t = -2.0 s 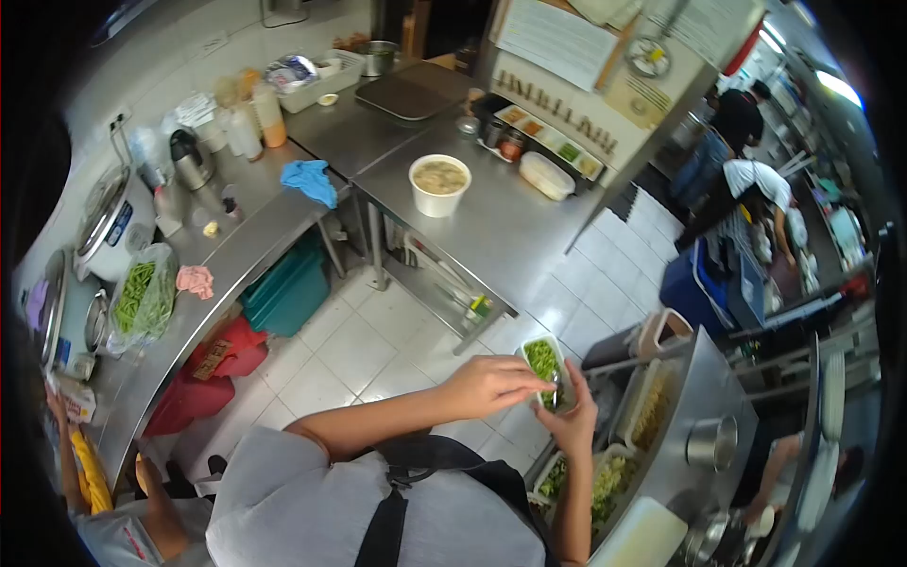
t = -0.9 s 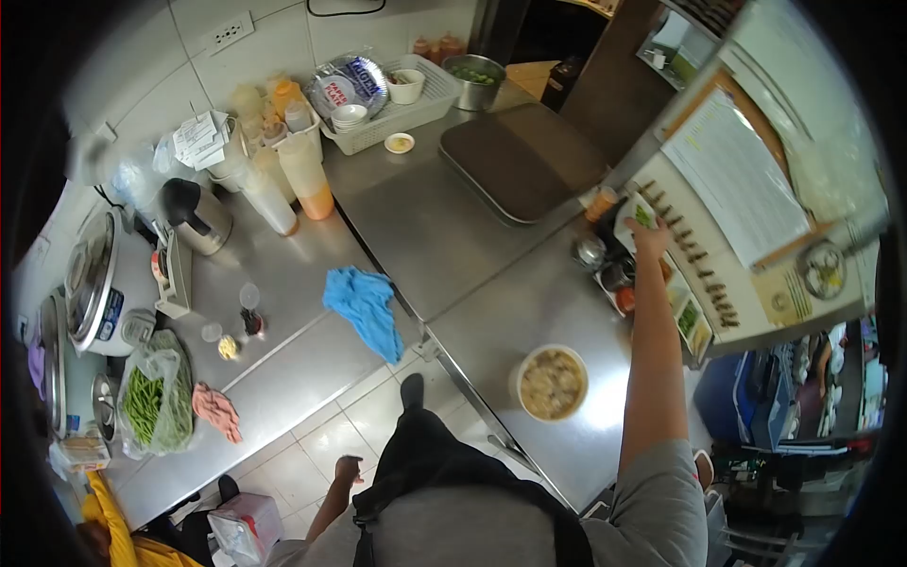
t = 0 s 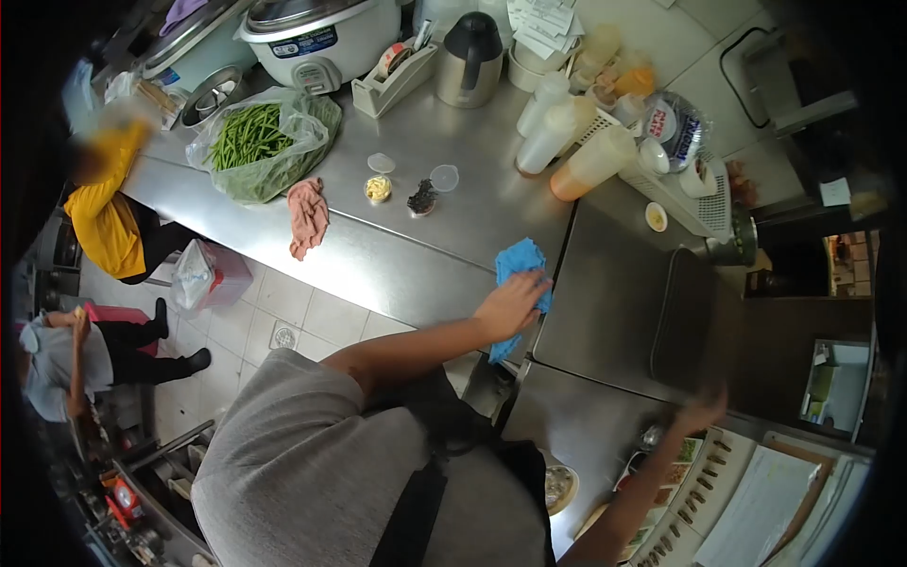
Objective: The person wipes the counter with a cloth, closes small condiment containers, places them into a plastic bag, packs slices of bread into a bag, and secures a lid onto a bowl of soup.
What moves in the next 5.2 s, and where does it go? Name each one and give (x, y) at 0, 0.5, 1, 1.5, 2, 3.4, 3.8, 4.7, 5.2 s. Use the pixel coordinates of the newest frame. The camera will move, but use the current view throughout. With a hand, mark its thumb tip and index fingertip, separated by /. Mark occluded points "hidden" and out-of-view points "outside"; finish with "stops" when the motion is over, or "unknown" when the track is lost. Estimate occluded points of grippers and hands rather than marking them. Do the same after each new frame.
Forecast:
blue cloth: (520, 281) (446, 323) (497, 294) (334, 304) (498, 280) stops
small lidded cup of dark condiment: (421, 200) (421, 200) (421, 200) (421, 200) (427, 200) (433, 216) (440, 227) stops
left hand: (539, 315)/(547, 282) (452, 360)/(465, 344) (311, 267)/(313, 244) (295, 213)/(308, 194) (394, 177)/(408, 166) (411, 202)/(416, 192) (410, 214)/(418, 208) (416, 211)/(429, 196) (425, 209)/(432, 196)
right hand: (701, 388)/(718, 385) (460, 325)/(456, 303) (493, 290)/(485, 283) (320, 291)/(310, 286) (425, 207)/(430, 201) (424, 221)/(424, 210) (435, 229)/(436, 219) (426, 223)/(432, 212) (431, 222)/(434, 211)

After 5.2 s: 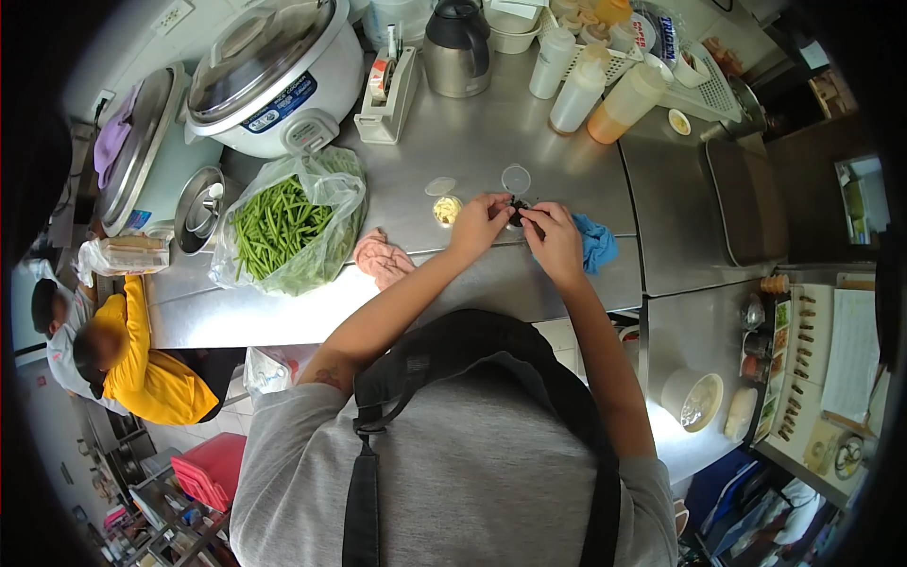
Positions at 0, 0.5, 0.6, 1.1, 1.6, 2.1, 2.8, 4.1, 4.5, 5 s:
blue cloth: (592, 242) (592, 242) (592, 242) (592, 242) (592, 242) (592, 242) (592, 242) (586, 245) (552, 228) (599, 270)
small lidded cup of dark condiment: (517, 213) (517, 216) (517, 217) (518, 221) (517, 219) (519, 217) (522, 219) (520, 221) (520, 221) (511, 231)
left hand: (510, 212)/(507, 195) (511, 216)/(513, 204) (512, 216)/(513, 204) (509, 219)/(514, 209) (510, 228)/(516, 211) (513, 227)/(515, 211) (519, 228)/(515, 218) (412, 269)/(398, 264) (404, 271)/(400, 258) (501, 221)/(504, 198)
right hand: (527, 222)/(525, 211) (527, 224)/(525, 214) (527, 224)/(526, 215) (527, 225)/(526, 216) (523, 230)/(526, 217) (522, 229)/(527, 214) (530, 230)/(535, 224) (585, 238)/(588, 227) (565, 259)/(552, 250) (598, 277)/(602, 245)

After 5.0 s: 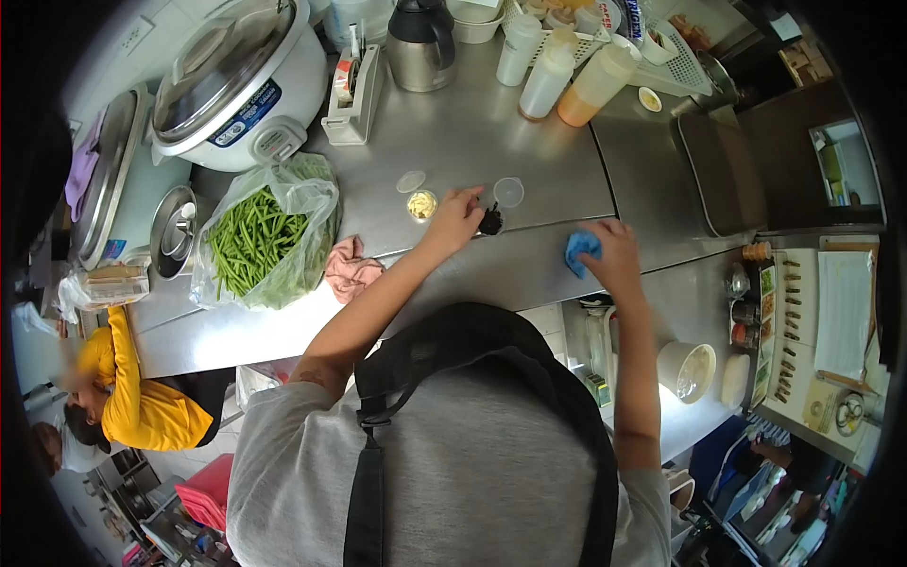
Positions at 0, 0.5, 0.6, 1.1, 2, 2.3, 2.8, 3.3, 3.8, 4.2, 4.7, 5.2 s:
left hand: (479, 212)/(479, 189) (483, 227)/(485, 203) (485, 228)/(488, 204) (477, 228)/(476, 201) (491, 226)/(485, 213) (489, 239)/(488, 228) (487, 243)/(489, 235) (489, 246)/(491, 238) (494, 246)/(496, 238) (496, 243)/(497, 237) (497, 239)/(498, 230) (481, 238)/(502, 229)
right hand: (581, 260)/(582, 227) (494, 237)/(515, 190) (496, 237)/(514, 190) (503, 243)/(511, 195) (510, 238)/(516, 234) (507, 236)/(516, 219) (509, 239)/(517, 217) (514, 239)/(514, 221) (514, 224)/(516, 213) (514, 222)/(516, 216) (508, 220)/(511, 213) (505, 222)/(505, 212)

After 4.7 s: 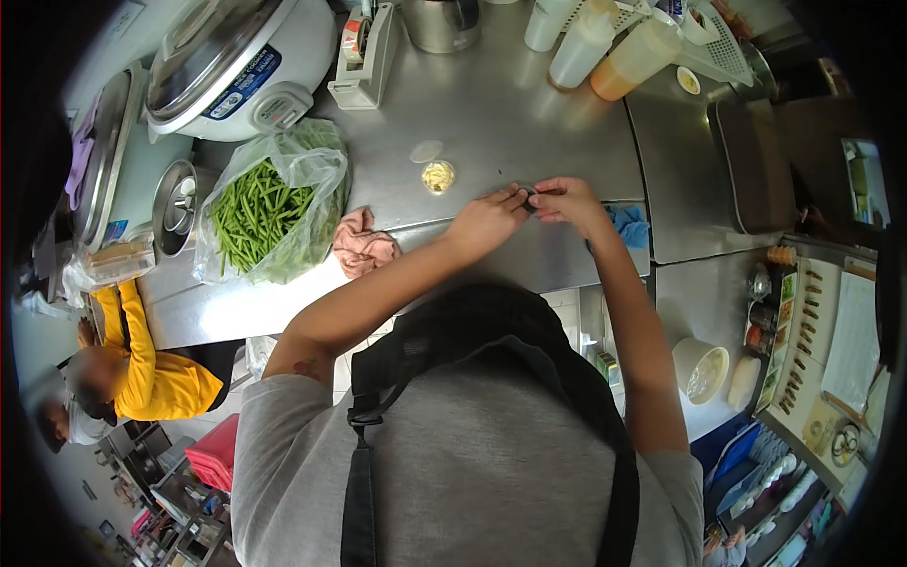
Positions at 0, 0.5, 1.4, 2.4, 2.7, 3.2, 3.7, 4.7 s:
blue cloth: (626, 227) (626, 227) (613, 235) (548, 292) (600, 297) (568, 237) (591, 211) (591, 211)
small lidded cup of dark condiment: (527, 198) (523, 200) (529, 194) (514, 172) stops
left hand: (518, 219)/(520, 209) (501, 216)/(525, 208) (356, 269)/(352, 257) (505, 192)/(519, 152) (568, 282)/(587, 244) (515, 268)/(517, 260) (408, 154)/(415, 154) (434, 188)/(427, 168)
right hand: (531, 198)/(534, 189) (528, 200)/(529, 189) (603, 227)/(619, 220) (551, 306)/(548, 298) (602, 306)/(605, 290) (554, 243)/(570, 232) (428, 186)/(424, 127) (437, 201)/(434, 163)

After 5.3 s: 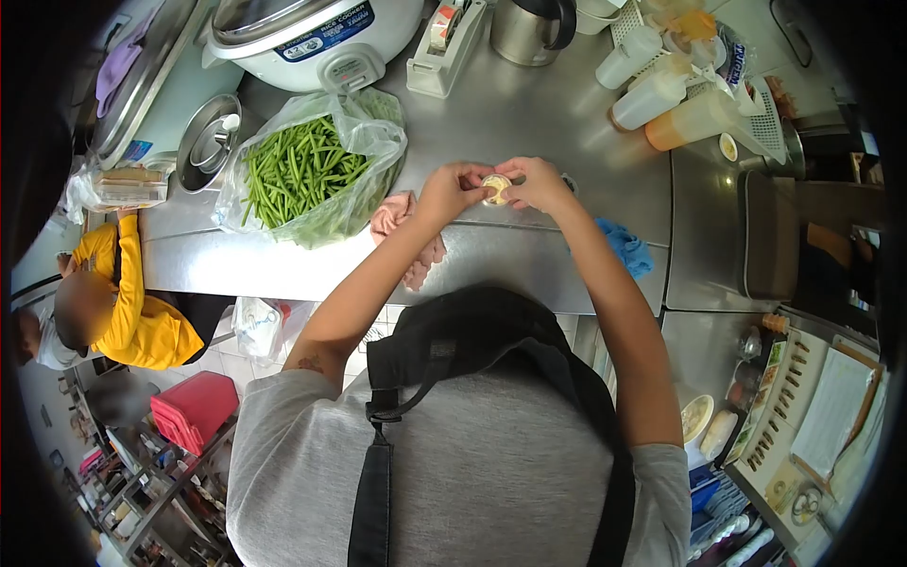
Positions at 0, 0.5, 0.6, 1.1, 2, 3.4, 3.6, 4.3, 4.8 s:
small lidded cup of dark condiment: (568, 184) (568, 184) (568, 184) (555, 191) (504, 197) (551, 199) stops
small lidded cup of yellow condiment: (496, 189) (495, 189) (497, 191) (545, 209) stops
clear plastic bag: hidden hidden hidden hidden hidden outside outside (624, 90) (494, 190)
left hand: (491, 193)/(490, 174) (490, 190)/(483, 167) (486, 183)/(476, 160) outside outside outside outside (590, 37)/outside (493, 242)/(507, 209)
right hand: (502, 195)/(496, 172) (499, 195)/(497, 172) (502, 194)/(504, 167) (538, 208)/(543, 175) (502, 212)/(502, 187) (640, 252)/(644, 260) (637, 249)/(645, 256) (661, 132)/(682, 122) (502, 249)/(498, 217)

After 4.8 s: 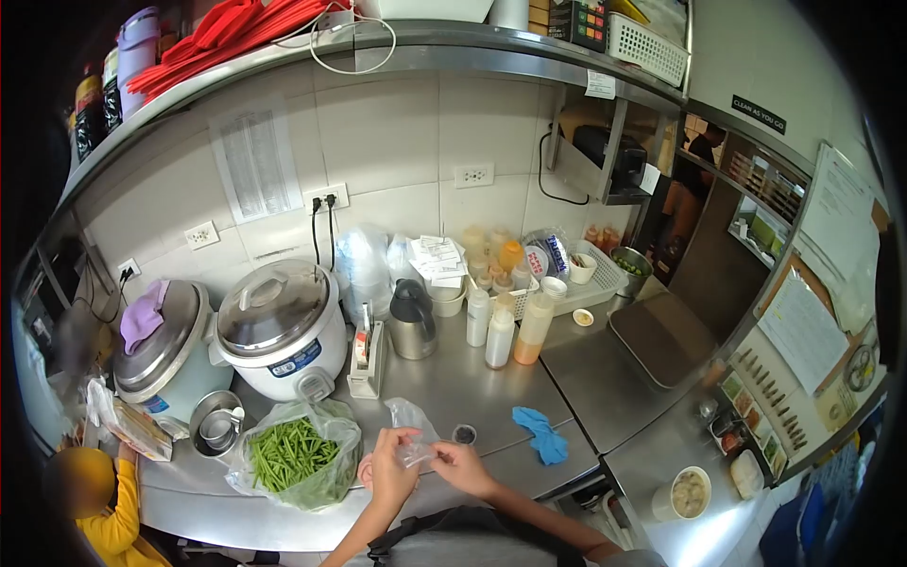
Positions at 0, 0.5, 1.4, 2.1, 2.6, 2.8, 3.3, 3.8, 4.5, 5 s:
small lidded cup of dark condiment: (463, 434) (463, 434) (463, 434) (449, 451) (447, 476) (453, 470) hidden hidden (449, 476) (448, 479)
small lidded cup of yellow condiment: (464, 443) (464, 443) (464, 443) (444, 454) hidden hidden hidden hidden hidden hidden
clear plastic bag: (411, 431) (427, 442) (446, 471) (436, 474) (441, 482) (449, 474) (455, 469) (460, 472) (455, 448) (448, 451)
left hand: (419, 456)/(415, 433) (419, 471)/(399, 423) (419, 476)/(425, 450) (431, 483)/(432, 470) (447, 476)/(444, 470) (449, 472)/(445, 460) (446, 470)/(448, 455) (461, 478)/(462, 446) (452, 471)/(452, 453) (458, 475)/(468, 474)
right hand: (433, 466)/(423, 449) (444, 438)/(447, 431) (468, 477)/(466, 467) (446, 463)/(437, 436) (441, 481)/(431, 455) (444, 472)/(442, 449) (444, 470)/(440, 462) (460, 464)/(453, 452) (491, 425)/(502, 396) (455, 420)/(461, 417)

